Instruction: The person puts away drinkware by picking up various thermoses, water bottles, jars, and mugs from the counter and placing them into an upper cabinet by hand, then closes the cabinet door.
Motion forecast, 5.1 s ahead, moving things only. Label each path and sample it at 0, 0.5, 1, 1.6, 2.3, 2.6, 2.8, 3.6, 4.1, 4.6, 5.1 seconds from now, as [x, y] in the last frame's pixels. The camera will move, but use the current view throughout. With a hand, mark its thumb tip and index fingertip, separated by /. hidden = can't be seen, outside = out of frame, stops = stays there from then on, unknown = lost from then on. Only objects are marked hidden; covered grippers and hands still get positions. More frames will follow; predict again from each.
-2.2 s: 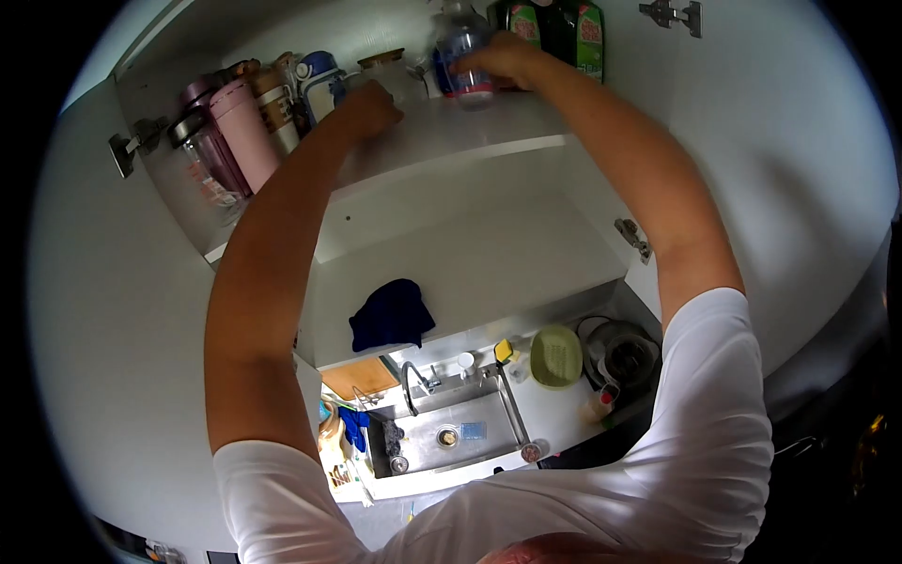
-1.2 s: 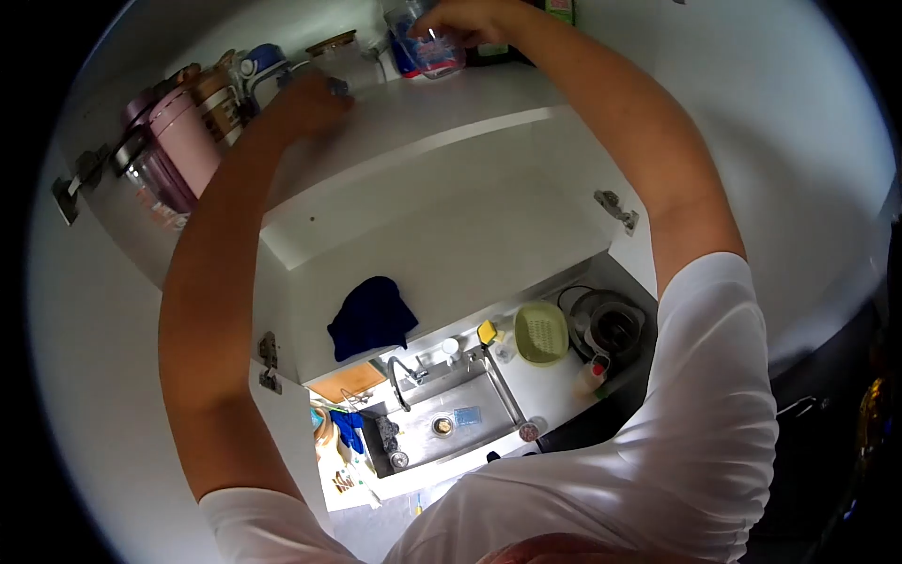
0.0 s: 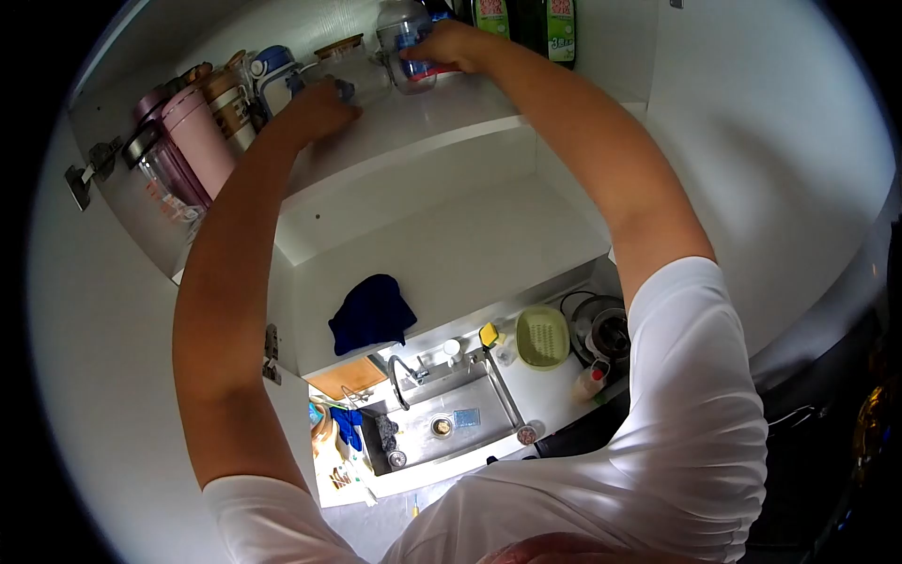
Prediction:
clear plastic bottle: [407, 48] [412, 53] hidden hidden hidden hidden hidden hidden [377, 57] stops
clear glass mug: [506, 351] [506, 351] [506, 351] [506, 351] [506, 351] [512, 345] [513, 346] [519, 374] [493, 309] [304, 100] [279, 114]
left hand: [357, 109]/[333, 98] [360, 110]/[332, 99] [417, 275]/[410, 254] [480, 415]/[480, 408] [470, 442]/[469, 437] [475, 438]/[474, 432] [478, 436]/[477, 431] [515, 414]/[497, 378] [513, 335]/[453, 264] [348, 290]/[291, 237] [292, 280]/[269, 253]
right hand: [394, 57]/[406, 58] [408, 60]/[424, 61] [645, 240]/[646, 215] [521, 405]/[534, 389] [498, 364]/[503, 346] [507, 358]/[510, 352] [507, 359]/[511, 349] [521, 395]/[522, 363] [491, 330]/[506, 250] [265, 117]/[306, 68] [263, 143]/[292, 94]

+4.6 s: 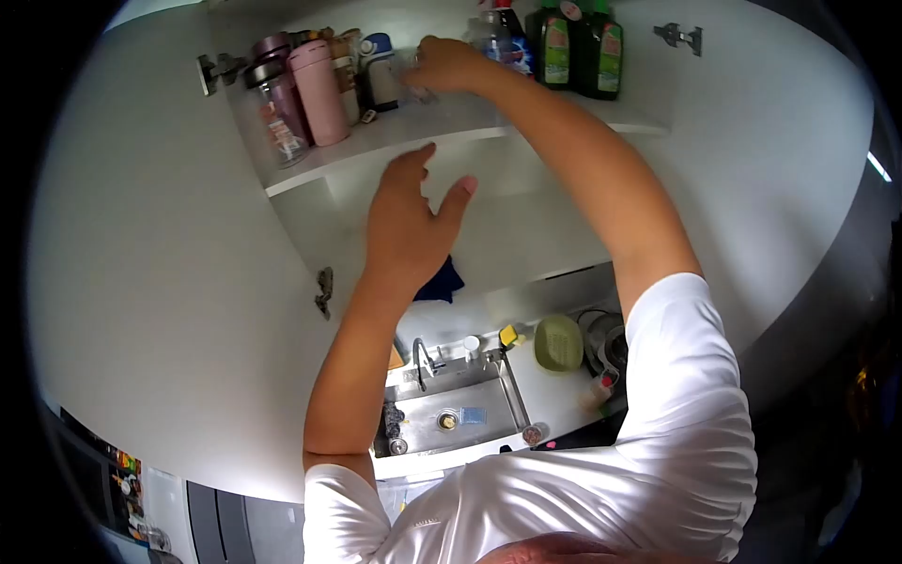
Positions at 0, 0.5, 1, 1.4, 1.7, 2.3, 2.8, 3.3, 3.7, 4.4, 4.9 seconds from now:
clear glass mug: [419, 76] [383, 85] [379, 89] hidden hidden hidden hidden hidden hidden [381, 88] [381, 88]
white ceramic mug: [471, 347] [471, 347] [471, 347] [471, 347] [471, 347] [471, 347] [471, 347] [470, 346] [481, 365] [563, 148] [432, 89]
left hand: [470, 182]/[428, 147] [414, 181]/[393, 164] [414, 167]/[394, 155] unknown
right hand: [396, 76]/[426, 53] [375, 101]/[400, 72] [382, 104]/[401, 82] unknown

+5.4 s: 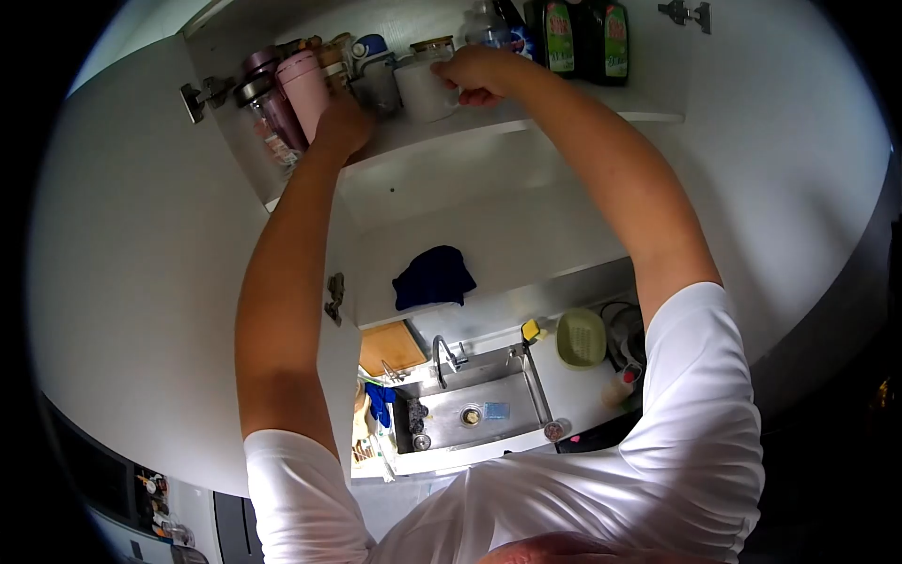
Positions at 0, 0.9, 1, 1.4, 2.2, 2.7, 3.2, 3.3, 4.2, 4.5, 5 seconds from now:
clear glass mug: [378, 86] [350, 64] [346, 65] [341, 61] [474, 71] hidden hidden hidden hidden hidden hidden
white ceramic mug: [426, 86] [408, 91] [396, 92] [375, 100] [367, 92] hidden hidden hidden hidden hidden hidden
left hand: [368, 114]/[352, 101] [356, 63]/[328, 55] [343, 71]/[331, 62] [356, 63]/[323, 63] [465, 86]/[433, 72] [481, 106]/[446, 73] [527, 173]/[500, 127] [515, 197]/[504, 149] [414, 468]/[400, 461] [425, 461]/[410, 450] [490, 423]/[485, 410]
right hand: [427, 66]/[448, 89] [412, 73]/[432, 93] [401, 76]/[420, 95] [397, 92]/[403, 105] [491, 56]/[490, 66] [690, 193]/[679, 183] [671, 341]/[665, 343] [651, 369]/[648, 374] [455, 425]/[453, 417] [438, 451]/[432, 443] [540, 413]/[542, 410]

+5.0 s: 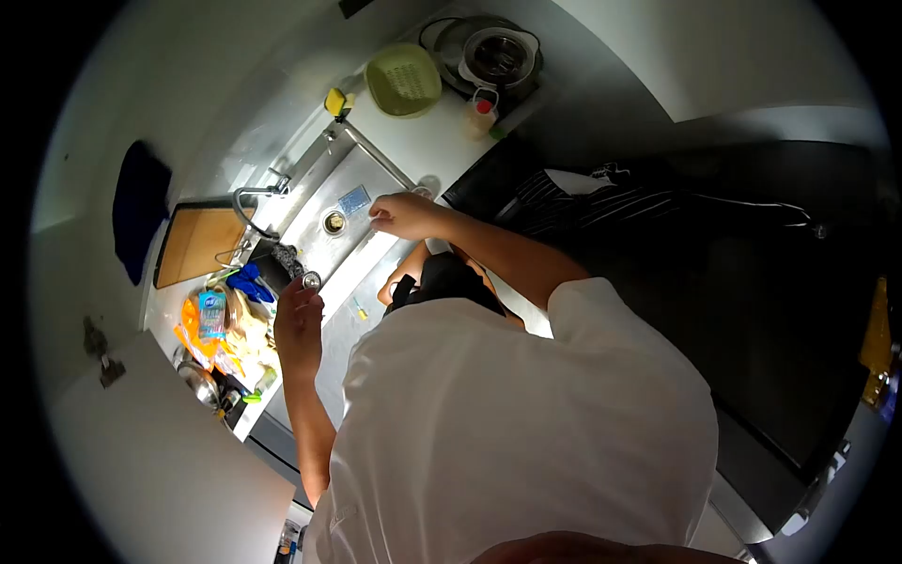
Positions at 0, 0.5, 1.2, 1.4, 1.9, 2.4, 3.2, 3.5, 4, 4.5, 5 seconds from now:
black mug: hidden hidden hidden hidden [331, 93] [331, 93] [339, 102] [335, 108] [68, 404] hidden hidden
yellow sponge brushes: [335, 102] [335, 102] [335, 102] [335, 102] [335, 101] [375, 76] [398, 95] stops
left hand: [313, 299]/[299, 280] [335, 293]/[322, 275] [336, 299]/[324, 284] [335, 299]/[324, 286] [340, 322]/[334, 318] [337, 311]/[330, 304] [345, 313]/[336, 307] [338, 273]/[327, 266] [280, 212]/[222, 193] [146, 257]/[86, 245] unknown
right hand: [372, 225]/[375, 215] [463, 148]/[468, 142] [430, 129]/[436, 115] [411, 145]/[416, 133] [326, 104]/[357, 87] [376, 84]/[388, 85] [340, 123]/[343, 123] [365, 152]/[366, 154] [291, 241]/[298, 237] [218, 196]/[226, 215] unknown

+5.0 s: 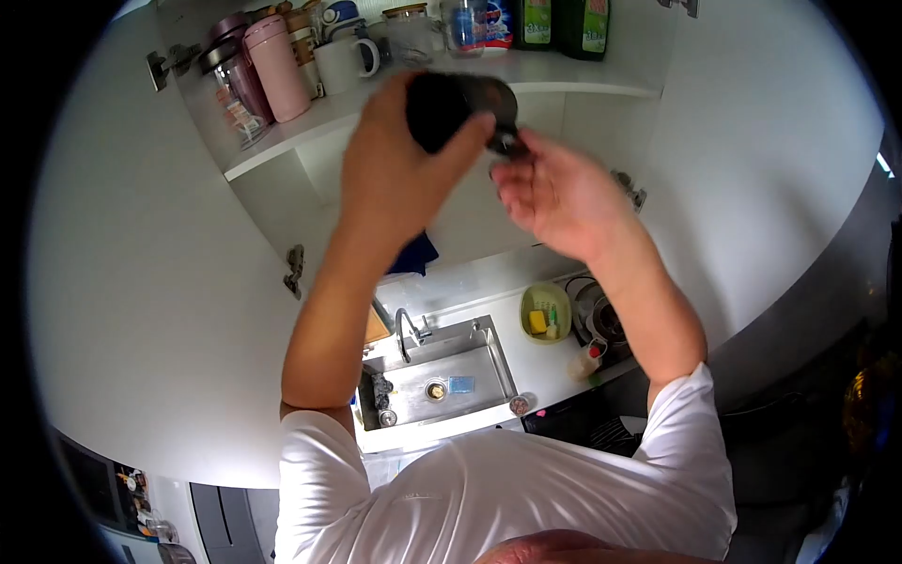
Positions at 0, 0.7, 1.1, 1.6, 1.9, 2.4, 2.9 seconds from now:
black mug: [459, 113] [338, 68] stops
left hand: [486, 125]/[423, 80] [343, 85]/[325, 86] [336, 88]/[317, 85] [338, 88]/[310, 84] [336, 88]/[297, 84] [339, 89]/[303, 80] [338, 87]/[305, 83]
right hand: [525, 134]/[505, 151] [345, 54]/[360, 68] [333, 71]/[359, 73] [357, 68]/[383, 73] [381, 62]/[400, 60] [375, 63]/[372, 73] [416, 79]/[408, 43]

